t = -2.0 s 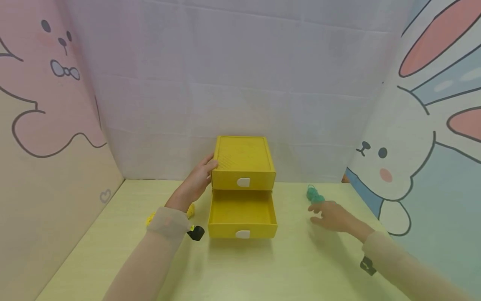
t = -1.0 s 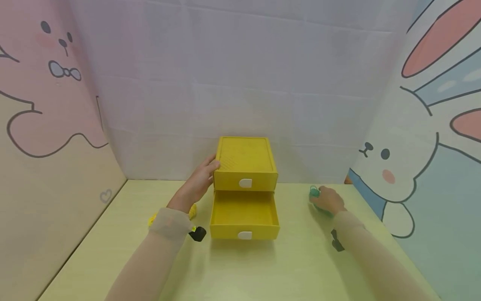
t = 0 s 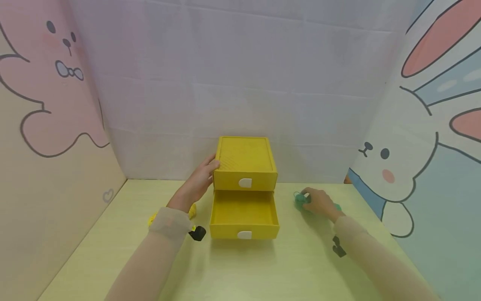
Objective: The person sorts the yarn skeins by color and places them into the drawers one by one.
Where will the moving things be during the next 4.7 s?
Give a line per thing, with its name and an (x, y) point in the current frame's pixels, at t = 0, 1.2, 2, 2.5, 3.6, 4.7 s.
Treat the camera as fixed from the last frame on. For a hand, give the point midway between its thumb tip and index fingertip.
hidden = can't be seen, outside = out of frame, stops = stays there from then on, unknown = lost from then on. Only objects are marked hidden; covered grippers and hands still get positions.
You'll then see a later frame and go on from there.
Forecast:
green yarn skein: (304, 201) (268, 198) (239, 206) (230, 210) (227, 212) (228, 214)
right hand: (302, 201) (264, 200) (235, 207) (226, 211) (221, 213) (288, 197)

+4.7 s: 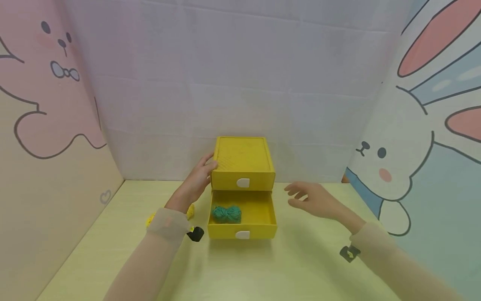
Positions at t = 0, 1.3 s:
right hand: (286, 197) (332, 203)

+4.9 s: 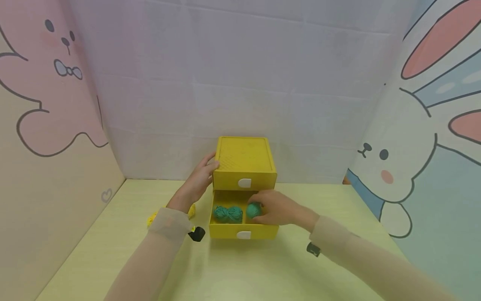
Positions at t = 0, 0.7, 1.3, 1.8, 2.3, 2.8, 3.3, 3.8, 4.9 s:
yellow drawer with white handle: (243, 219) (243, 219) (243, 219) (243, 219) (243, 219) (243, 219) (243, 219) (245, 219) (246, 210)
right hand: (249, 214) (250, 214) (259, 205) (276, 202) (281, 218) (273, 245) (255, 247) (244, 240) (240, 221)

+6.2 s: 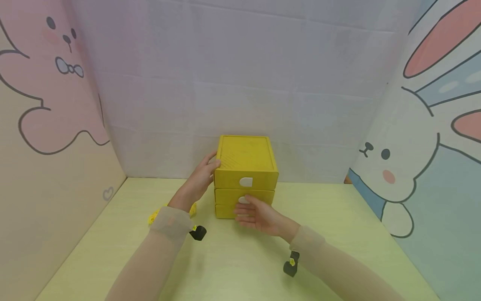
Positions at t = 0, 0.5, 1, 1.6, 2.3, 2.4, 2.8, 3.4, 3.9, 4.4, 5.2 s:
right hand: (239, 202) (239, 200) (248, 207) (280, 191) (274, 155) (273, 155) stops

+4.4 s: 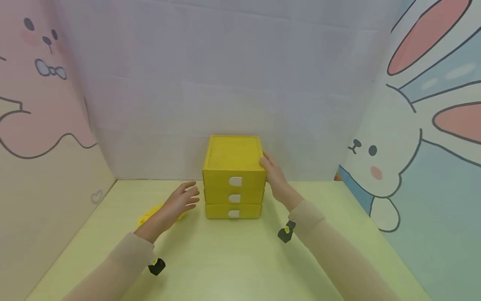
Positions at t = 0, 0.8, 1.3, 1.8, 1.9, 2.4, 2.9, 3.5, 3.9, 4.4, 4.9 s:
yellow drawer with white handle: (234, 212) (234, 212) (234, 212) (234, 212) (234, 212) (234, 211) (234, 212) (233, 215) (234, 219) (233, 222) (233, 224)
left hand: (196, 185) (211, 215) (224, 216) (231, 216) (233, 216) (236, 216) (236, 217) (236, 224) (236, 231) (235, 237) (236, 240)

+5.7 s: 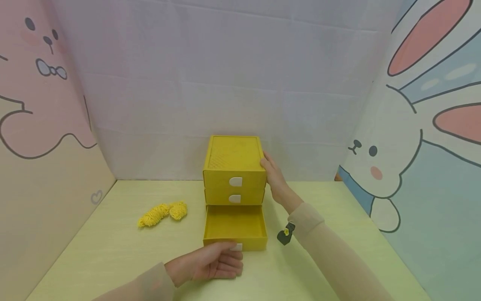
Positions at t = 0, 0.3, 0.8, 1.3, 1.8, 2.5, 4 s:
left hand: (239, 252) (238, 254) (237, 258) (230, 256) (213, 222) (176, 204) (156, 213)

